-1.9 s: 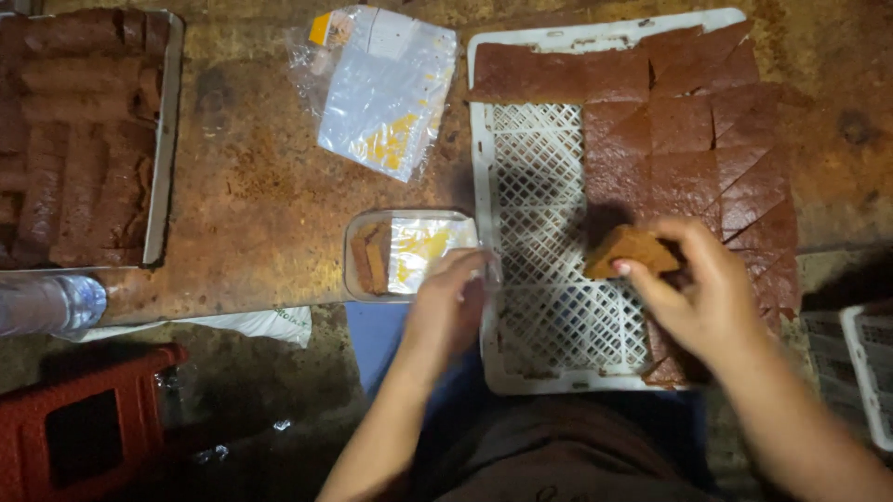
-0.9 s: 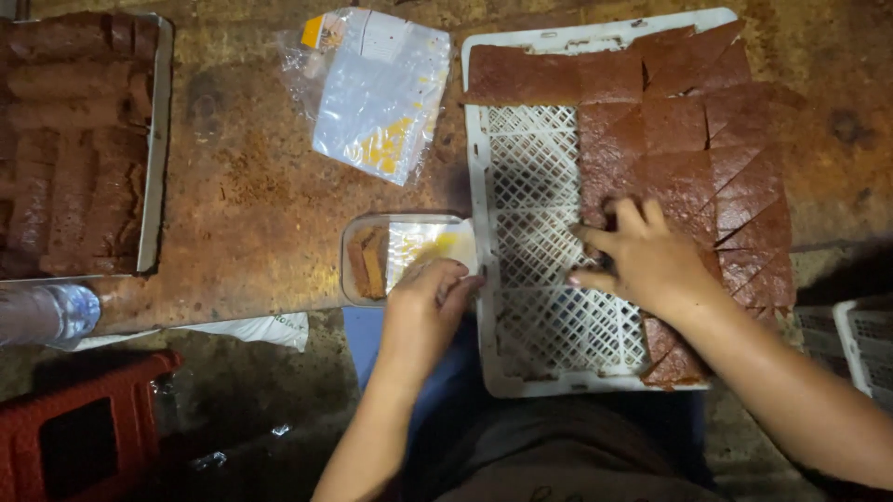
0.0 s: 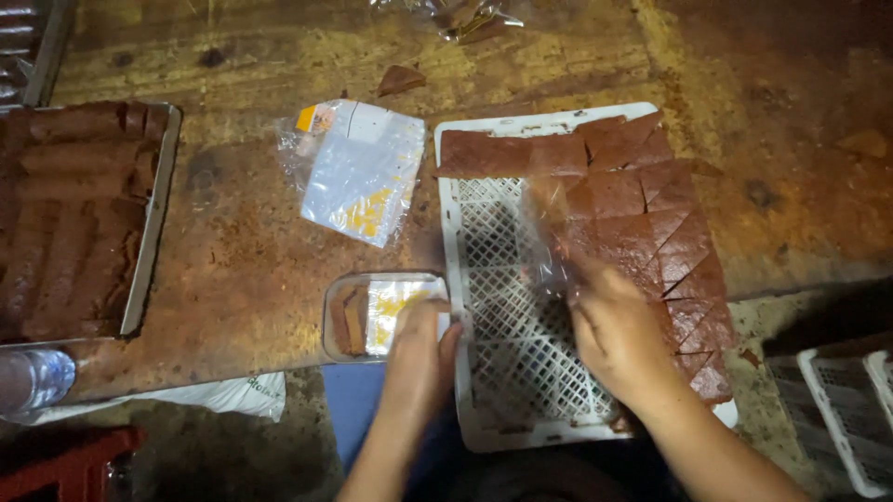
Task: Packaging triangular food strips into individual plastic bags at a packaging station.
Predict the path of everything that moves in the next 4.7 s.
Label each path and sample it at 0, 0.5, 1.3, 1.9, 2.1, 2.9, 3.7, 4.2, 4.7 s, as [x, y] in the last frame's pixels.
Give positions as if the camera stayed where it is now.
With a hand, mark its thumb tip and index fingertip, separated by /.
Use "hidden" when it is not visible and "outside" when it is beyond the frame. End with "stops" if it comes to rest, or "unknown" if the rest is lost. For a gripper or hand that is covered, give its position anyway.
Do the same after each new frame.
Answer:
brown triangular cake slice: hidden [565, 242] [560, 233] [562, 300] [494, 320] hidden hidden hidden hidden
clear plastic bag with yellow print: hidden hidden [419, 310] [417, 306] [458, 295] hidden hidden hidden hidden
brown triangular cake slice: hidden hidden hidden hidden [573, 301] [562, 293] [519, 286] hidden hidden
clear plastic bag with yellow print: hidden hidden hidden hidden [402, 320] [419, 309] [507, 300] hidden hidden
brown triangular cake slice: hidden hidden hidden [554, 196] [554, 196] [554, 196] [554, 196] [560, 204] [491, 306]
clear plastic bag with yellow print: hidden hidden hidden hidden hidden hidden [404, 321] [416, 315] [445, 286]
brown triangular cake slice: hidden hidden hidden [575, 209] [575, 209] [575, 209] [575, 209] [572, 218] [559, 266]
left hand: [456, 326]/[451, 310] [449, 328]/[438, 324] [445, 340]/[449, 347] [425, 333]/[440, 297] [479, 342]/[481, 294] [434, 345]/[437, 347] [518, 401]/[539, 347] [430, 339]/[435, 347] [495, 312]/[497, 290]
right hand: [576, 301]/[568, 310] [601, 319]/[603, 291] [519, 272]/[518, 229] [573, 327]/[574, 308] [530, 357]/[501, 324] [545, 297]/[535, 262] [540, 308]/[525, 291] [563, 232]/[565, 228] [511, 329]/[491, 316]

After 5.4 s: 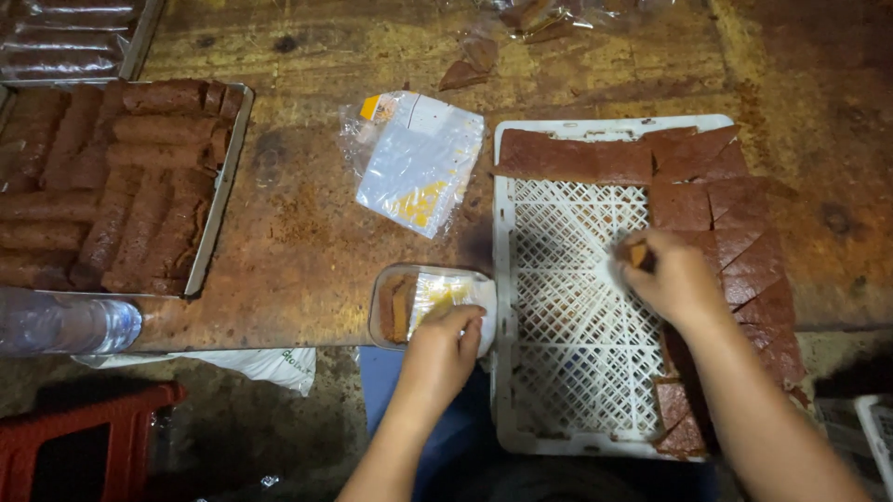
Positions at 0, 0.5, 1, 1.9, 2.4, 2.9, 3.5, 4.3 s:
brown triangular cake slice: [638, 255] [553, 270] hidden hidden hidden hidden hidden hidden
clear plastic bag with yellow print: [460, 301] [536, 277] hidden hidden hidden hidden hidden hidden
brown triangular cake slice: hidden hidden hidden [601, 279] [511, 325] [566, 322] hidden hidden
clear plastic bag with yellow print: hidden [449, 308] [455, 302] [462, 305] [477, 299] [577, 329] hidden hidden
brown triangular cake slice: hidden hidden hidden [620, 309] [653, 301] [653, 301] [640, 303] [572, 320]
clear plastic bag with yellow print: hidden hidden hidden hidden hidden [457, 308] [459, 306] [572, 342]
left hand: [481, 321]/[488, 314] [550, 363]/[584, 322] [492, 345]/[481, 343] [478, 322]/[479, 320] [488, 351]/[511, 293] [552, 384]/[569, 358] [482, 337]/[492, 324] [525, 357]/[559, 327]
right hand: [618, 282]/[622, 254] [566, 295]/[552, 252] [567, 185]/[489, 134] [589, 289]/[605, 274] [552, 346]/[525, 323] [601, 351]/[559, 308] [645, 326]/[643, 282] [602, 328]/[571, 316]

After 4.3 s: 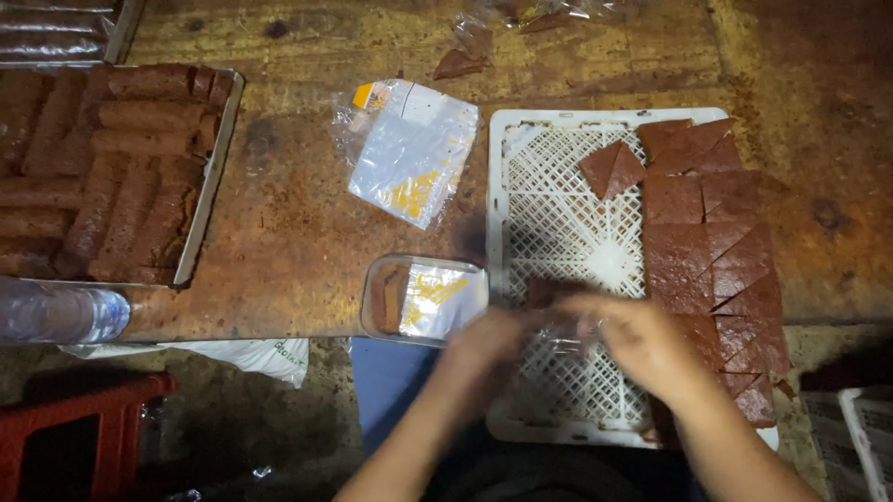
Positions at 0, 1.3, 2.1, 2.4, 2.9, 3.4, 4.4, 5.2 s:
clear plastic bag with yellow print: [444, 300] [528, 304] hidden hidden hidden hidden hidden hidden
brown triangular cake slice: hidden hidden [528, 306] [528, 284] hidden hidden hidden hidden
clear plastic bag with yellow print: hidden [441, 305] [456, 297] [524, 298] hidden hidden hidden hidden
brown triangular cake slice: [600, 169] [600, 169] [600, 169] [600, 169] [587, 178] [600, 291] hidden hidden
brown triangular cake slice: [627, 170] [627, 170] [627, 170] [627, 170] [611, 173] [564, 315] [556, 306] hidden
clear plastic bag with yellow print: hidden hidden hidden hidden hidden hidden [456, 295] [606, 141]
left hand: [518, 346]/[553, 317] [540, 359]/[559, 325] [477, 325]/[492, 300] [554, 373]/[574, 327] [484, 325]/[467, 304] [466, 312]/[459, 312] [481, 309]/[470, 314] [477, 331]/[496, 313]
right hand: [595, 318]/[564, 306] [562, 332]/[572, 307] [547, 320]/[536, 299] [566, 315]/[559, 294] [565, 207]/[586, 162] [600, 309]/[602, 281] [559, 359]/[557, 329] [648, 280]/[663, 211]

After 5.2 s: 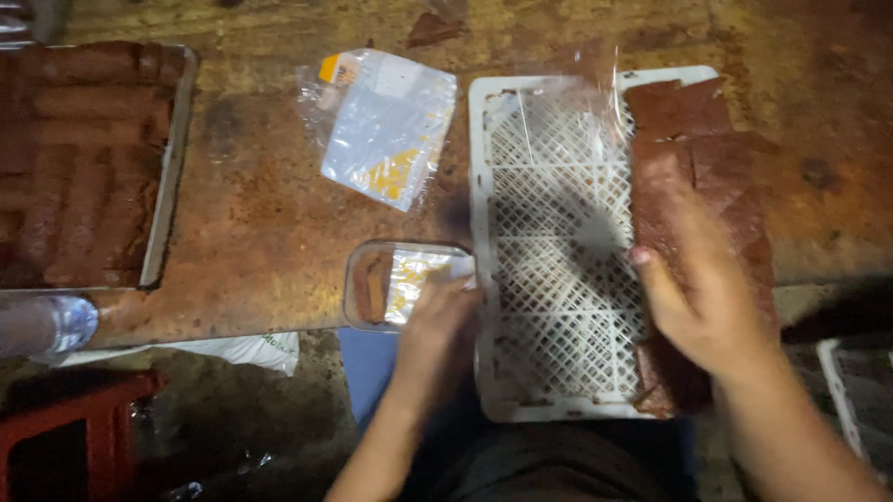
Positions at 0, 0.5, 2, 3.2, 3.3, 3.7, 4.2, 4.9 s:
brown triangular cake slice: [738, 367] [734, 366] [498, 297] hidden hidden hidden hidden hidden
clear plastic bag with yellow print: [430, 279] [436, 282] [466, 257] hidden hidden hidden hidden hidden
brown triangular cake slice: [716, 352] [716, 352] [716, 352] [518, 273] [549, 296] hidden hidden hidden
clear plastic bag with yellow print: hidden hidden [420, 281] [516, 278] [555, 308] hidden hidden hidden
brown triangular cake slice: hidden [659, 366] [659, 366] hidden hidden [554, 303] [584, 258] [540, 293]
clear plastic bag with yellow print: hidden hidden hidden [427, 285] [427, 285] [442, 278] [441, 283] [540, 301]
left hand: [467, 314]/[485, 295] [450, 299]/[460, 280] [497, 307]/[500, 265] [539, 341]/[556, 317] [530, 335]/[534, 307] [469, 303]/[461, 305] [464, 296]/[463, 298] [547, 387]/[596, 350]
right hand: [642, 253]/[657, 179] [747, 408]/[759, 374] [528, 320]/[507, 297] [542, 304]/[550, 276] [556, 299]/[526, 296] [547, 345]/[553, 293] [594, 273]/[598, 261] [565, 335]/[560, 270]

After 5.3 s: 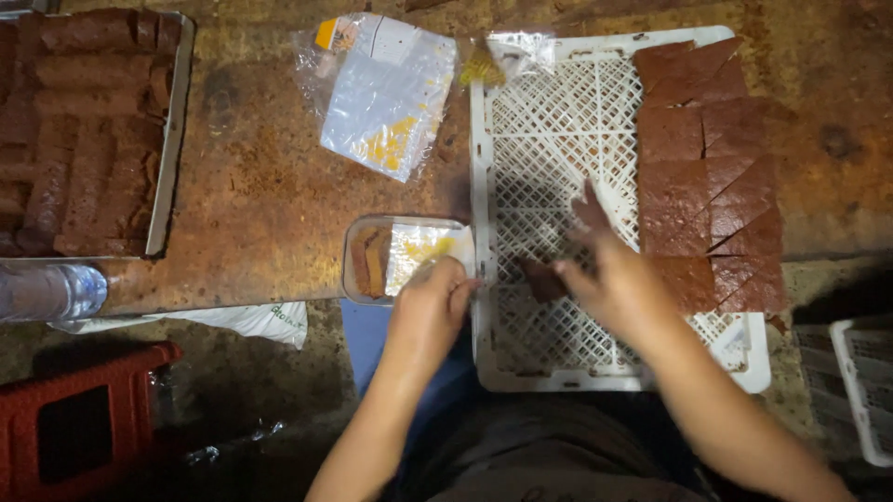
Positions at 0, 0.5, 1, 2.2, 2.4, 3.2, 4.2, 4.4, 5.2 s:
brown triangular cake slice: [484, 61] [488, 39] [488, 39] [488, 39] [488, 39] [488, 39] hidden hidden hidden
clear plastic bag with yellow print: [505, 59] [507, 38] [507, 38] [507, 38] [507, 38] [507, 38] hidden hidden hidden
brown triangular cake slice: [544, 280] [500, 277] hidden hidden hidden hidden hidden hidden hidden
clear plastic bag with yellow print: [440, 254] [464, 241] hidden hidden hidden hidden hidden hidden hidden
clear plastic bag with yellow print: hidden [419, 263] [438, 258] [597, 50] hidden hidden hidden hidden hidden
brown triangular cake slice: [696, 296] [696, 296] [696, 296] [696, 296] [601, 269] [601, 257] hidden hidden hidden
clear plastic bag with yellow print: hidden hidden hidden [433, 253] [439, 254] [628, 254] hidden hidden hidden
brown triangular cake slice: hidden hidden hidden hidden hidden hidden [648, 281] [611, 315] hidden
clear plastic bag with yellow print: hidden hidden hidden hidden hidden [394, 261] [438, 276] [462, 281] hidden
clear plastic bag with yellow print: hidden hidden hidden hidden hidden hidden hidden [426, 259] [469, 256]
left hand: [476, 284]/[463, 283] [483, 282]/[498, 245] [466, 286]/[460, 299] [476, 276]/[472, 257] [476, 283]/[463, 285] [499, 309]/[519, 289] [414, 305]/[436, 296] [494, 325]/[524, 314] [466, 265]/[457, 252]
right hand: [546, 277]/[568, 242] [529, 298]/[497, 276] [637, 316]/[622, 259] [599, 262]/[597, 258] [588, 295]/[597, 266] [661, 271]/[686, 185] [655, 303]/[646, 264] [611, 340]/[621, 323] [684, 272]/[641, 229]

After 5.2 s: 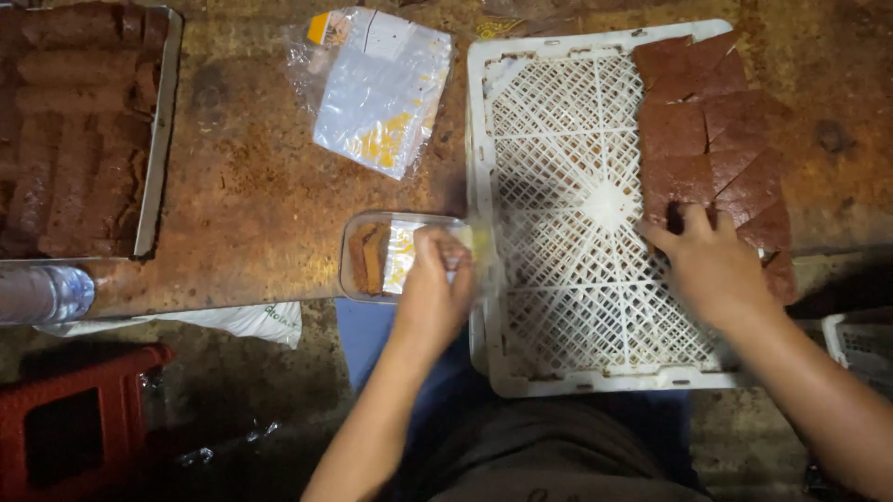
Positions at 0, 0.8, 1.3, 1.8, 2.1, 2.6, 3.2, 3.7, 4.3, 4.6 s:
brown triangular cake slice: [673, 216] [638, 252] [633, 251] [650, 256] [572, 275] hidden hidden hidden hidden hidden
clear plastic bag with yellow print: [467, 251] [524, 299] [506, 263] [507, 253] [537, 266] hidden hidden hidden hidden hidden
brown triangular cake slice: hidden [633, 283] [631, 281] [639, 267] [639, 267] [627, 273] [539, 278] [519, 265] hidden hidden
clear plastic bag with yellow print: hidden hidden hidden hidden hidden [509, 281] [503, 254] [515, 256] hidden hidden
brown triangular cake slice: [670, 173] [670, 173] [670, 173] [670, 173] [670, 173] [670, 173] [670, 173] [670, 173] [677, 172] [613, 255]
left hand: [464, 261]/[455, 248] [508, 269]/[533, 230] [531, 319]/[547, 292] [526, 288]/[546, 266] [606, 334]/[622, 295] [530, 305]/[535, 300] [526, 284]/[546, 245] [545, 325]/[564, 285] [464, 285]/[464, 273] [459, 277]/[459, 279]
right hand: [683, 266]/[639, 224] [655, 274]/[671, 262] [650, 267]/[668, 258] [673, 283]/[693, 261] [605, 311]/[613, 285] [640, 296]/[622, 217] [578, 303]/[540, 280] [561, 308]/[565, 294] [639, 230]/[658, 202] [616, 272]/[630, 251]

